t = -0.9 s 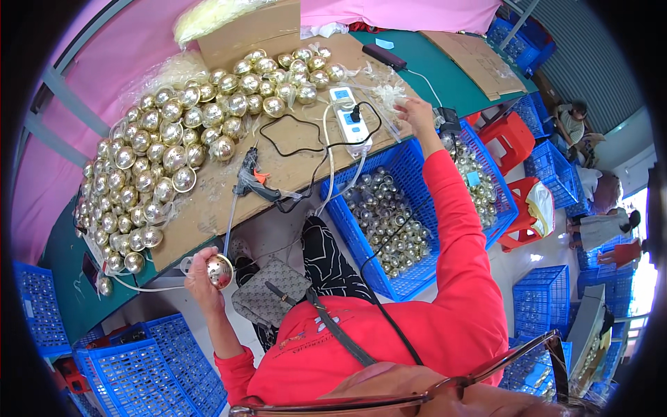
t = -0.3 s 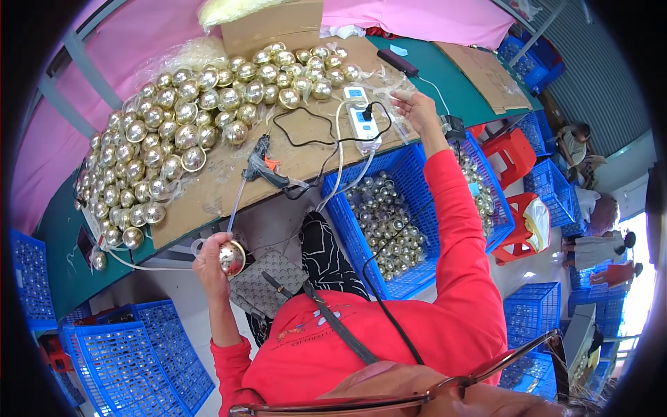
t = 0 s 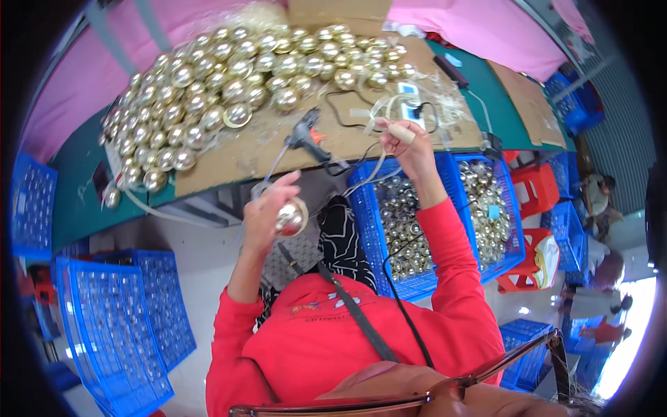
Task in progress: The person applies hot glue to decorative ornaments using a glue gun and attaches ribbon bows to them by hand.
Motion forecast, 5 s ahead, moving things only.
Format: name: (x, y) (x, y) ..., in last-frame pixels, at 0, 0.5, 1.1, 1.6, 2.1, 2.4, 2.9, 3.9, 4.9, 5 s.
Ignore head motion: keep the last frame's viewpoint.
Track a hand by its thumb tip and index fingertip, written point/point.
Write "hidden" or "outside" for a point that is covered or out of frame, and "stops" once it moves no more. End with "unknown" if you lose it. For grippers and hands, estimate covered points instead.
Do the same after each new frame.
gold ball ornament with hanging loop: (291, 217) (291, 219) (279, 241) (273, 247) (268, 240) (273, 231) (271, 235) (272, 237) stops
sheer white ribbon bow: (374, 118) (295, 179) (291, 215) (286, 229) (304, 206) (282, 232) (272, 228) stops
left hand: (280, 195)/(295, 194) (280, 194)/(297, 192) (286, 224)/(295, 228) (284, 234)/(292, 236) (268, 218)/(279, 220) (265, 209)/(281, 209) (264, 210)/(279, 211) (255, 212)/(278, 211) (264, 243)/(262, 200) (261, 244)/(259, 198)
right hand: (397, 126)/(391, 124) (319, 180)/(315, 181) (308, 196)/(296, 185) (300, 218)/(297, 214) (313, 203)/(310, 199) (294, 227)/(291, 222) (285, 229)/(283, 223) (281, 235)/(280, 227) (278, 228)/(278, 205) (279, 225)/(278, 205)

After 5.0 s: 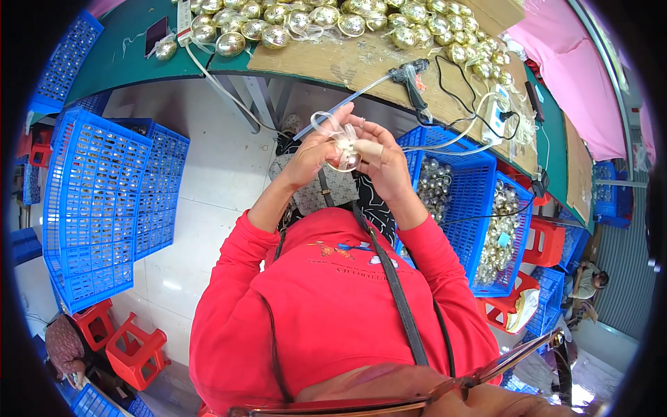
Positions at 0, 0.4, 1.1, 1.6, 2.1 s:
left hand: (337, 152)/(349, 108) (340, 149)/(348, 106) (351, 152)/(344, 103) (343, 146)/(336, 103) (348, 152)/(340, 106)
right hand: (361, 142)/(362, 125) (342, 171)/(350, 131) (341, 165)/(359, 129) stops

